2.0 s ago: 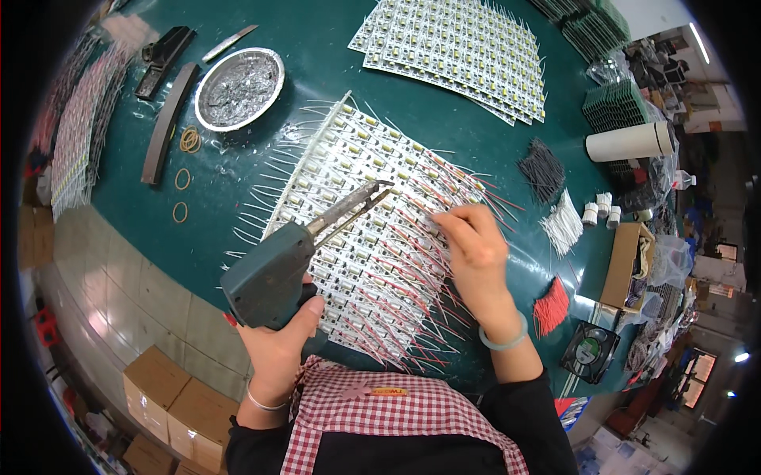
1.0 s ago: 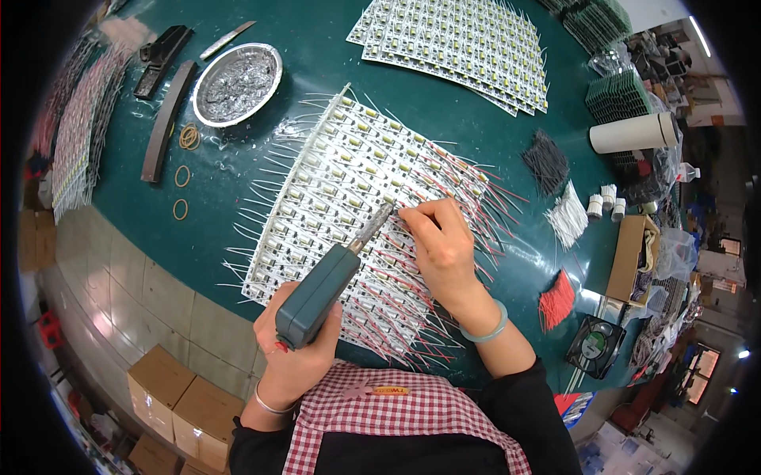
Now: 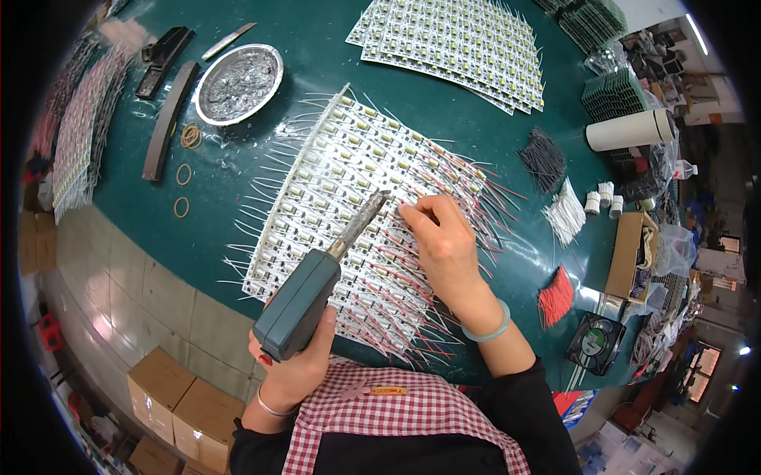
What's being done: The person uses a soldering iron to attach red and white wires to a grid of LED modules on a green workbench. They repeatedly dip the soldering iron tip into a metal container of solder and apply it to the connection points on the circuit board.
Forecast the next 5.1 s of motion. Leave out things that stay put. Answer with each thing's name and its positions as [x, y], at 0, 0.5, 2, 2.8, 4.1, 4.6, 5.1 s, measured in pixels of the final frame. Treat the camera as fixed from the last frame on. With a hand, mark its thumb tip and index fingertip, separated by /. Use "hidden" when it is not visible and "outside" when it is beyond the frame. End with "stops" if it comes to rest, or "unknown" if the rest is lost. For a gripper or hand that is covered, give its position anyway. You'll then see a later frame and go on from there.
dark green soldering gun: [308, 292] [296, 293] [320, 304] [298, 303] [294, 307] [284, 298] [285, 295]
small bunch of thin dark red wires: hidden [403, 226] hidden [406, 238] [458, 215] [513, 229] [530, 226]
left hand: [330, 312]/[316, 295] [317, 312]/[301, 297] [329, 321]/[323, 314] [318, 324]/[302, 307] [316, 329]/[289, 313] [307, 328]/[280, 310] [306, 321]/[291, 311]
right hand: [421, 229]/[407, 210] [428, 248]/[415, 229] [408, 243]/[398, 224] [424, 264]/[411, 242] [460, 224]/[447, 230] [510, 235]/[497, 225] [525, 230]/[517, 223]

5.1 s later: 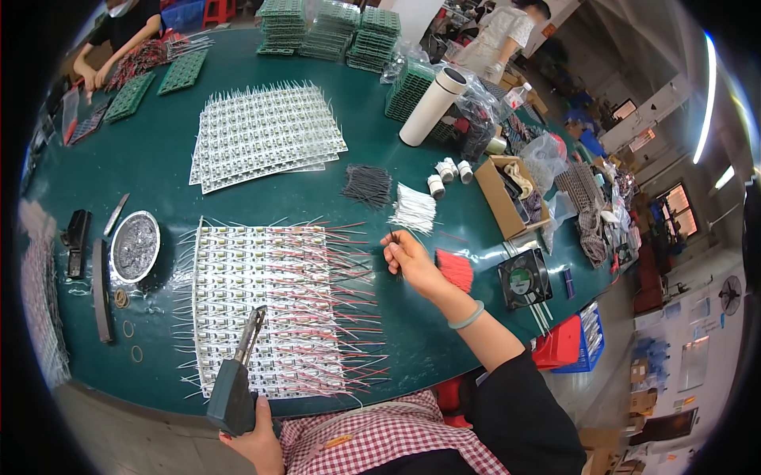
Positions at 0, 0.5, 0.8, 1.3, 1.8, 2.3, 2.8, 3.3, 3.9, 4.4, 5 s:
dark green soldering gun: [234, 386] [237, 383] [229, 389] [217, 390] [230, 396] [259, 393] [271, 391] [255, 404] [257, 406] stops
small bunch of thin dark red wires: [392, 239] [382, 251] [361, 263] [320, 286] [276, 312] hidden hidden hidden [277, 321] hidden hidden
left hand: [259, 399]/[245, 397] [265, 398]/[231, 398] [265, 403]/[239, 395] [246, 406]/[217, 381] [260, 409]/[233, 391] [274, 407]/[263, 399] [279, 402]/[269, 399] [274, 412]/[262, 406] [276, 419]/[262, 409] stops
right hand: [390, 244]/[381, 244] [404, 251]/[393, 247] [397, 259]/[394, 255] [388, 245]/[379, 238] [295, 317]/[280, 311] [298, 322]/[281, 311] [297, 324]/[282, 311] [298, 322]/[281, 312] [300, 333]/[282, 323] stops

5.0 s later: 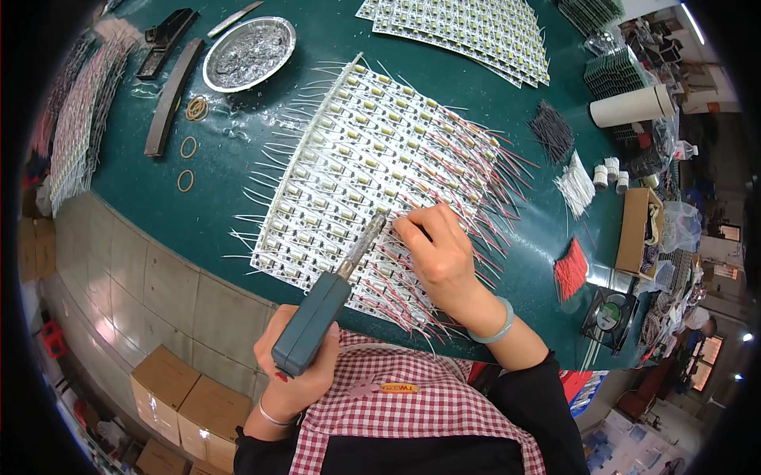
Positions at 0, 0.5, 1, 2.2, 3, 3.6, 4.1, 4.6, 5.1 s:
dark green soldering gun: [319, 310] [317, 308] [325, 305] [308, 306] [308, 316] [322, 322] [330, 327] [333, 327] [317, 327]
left hand: [330, 326]/[323, 318] [328, 329]/[320, 314] [333, 325]/[323, 312] [326, 326]/[319, 313] [322, 335]/[313, 320] [330, 340]/[320, 321] [329, 347]/[321, 335] stops
right hand: [412, 242]/[403, 223] [414, 245]/[404, 227] [415, 244]/[402, 223] [413, 243]/[402, 224] [408, 247]/[396, 235] [411, 254]/[397, 237] [407, 259]/[397, 237] stops

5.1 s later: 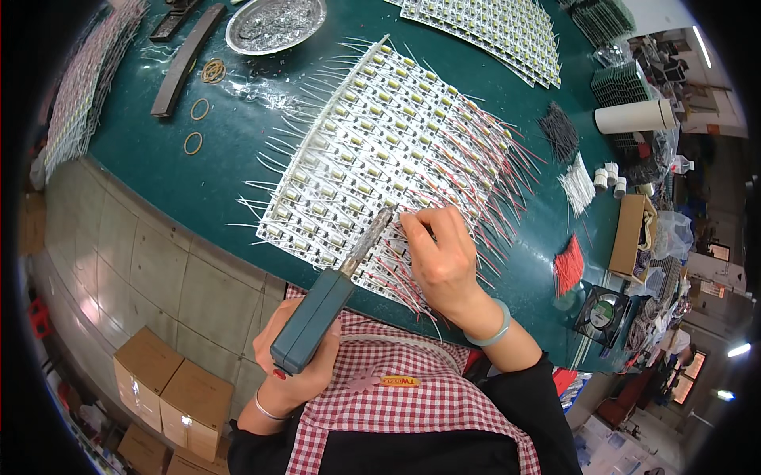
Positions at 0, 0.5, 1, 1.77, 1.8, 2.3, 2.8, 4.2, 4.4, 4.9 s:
dark green soldering gun: [321, 306] [305, 308] [311, 312] [329, 318] [329, 318] [311, 322] [309, 329] [307, 337] [302, 336] [306, 342]
small bunch of thin dark red wires: hidden [432, 226] [395, 227] hidden hidden hidden hidden hidden [388, 255] hidden
left hand: [331, 327]/[325, 313] [322, 327]/[314, 313] [323, 333]/[316, 316] [330, 333]/[323, 320] [330, 333]/[324, 321] [321, 341]/[316, 326] [319, 345]/[312, 331] [318, 349]/[309, 337] [315, 350]/[306, 337] [318, 357]/[305, 338]
right hand: [415, 240]/[408, 215] [452, 253]/[444, 229] [412, 246]/[403, 229] [408, 253]/[400, 232] [408, 253]/[400, 233] [406, 251]/[401, 231] [402, 261]/[392, 247] [401, 264]/[393, 247] [402, 275]/[395, 260] [391, 276]/[383, 259]

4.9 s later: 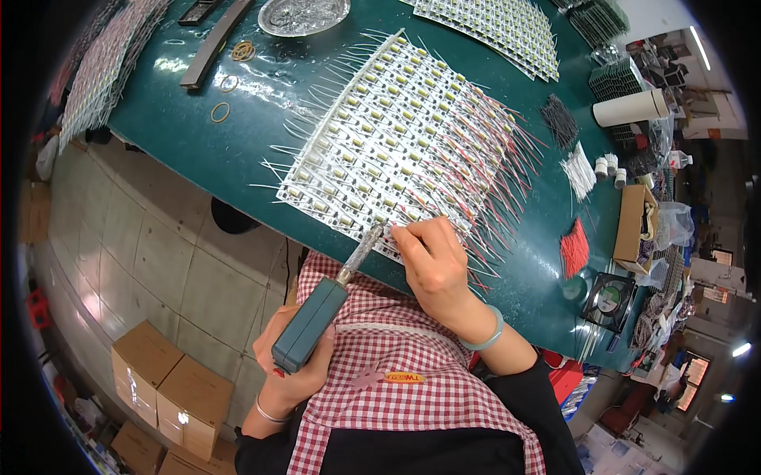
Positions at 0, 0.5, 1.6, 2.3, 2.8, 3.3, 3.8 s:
dark green soldering gun: [317, 313] [326, 313] [297, 319] [304, 324] [311, 325] [295, 329] [167, 214]
left hand: [329, 330]/[316, 309] [328, 329]/[322, 317] [316, 333]/[308, 322] [317, 341]/[309, 327] [325, 340]/[312, 323] [313, 343]/[303, 330] [202, 230]/[186, 211]
right hand: [405, 247]/[398, 227] [405, 251]/[397, 228] [407, 258]/[392, 236] [400, 260]/[390, 247] stops

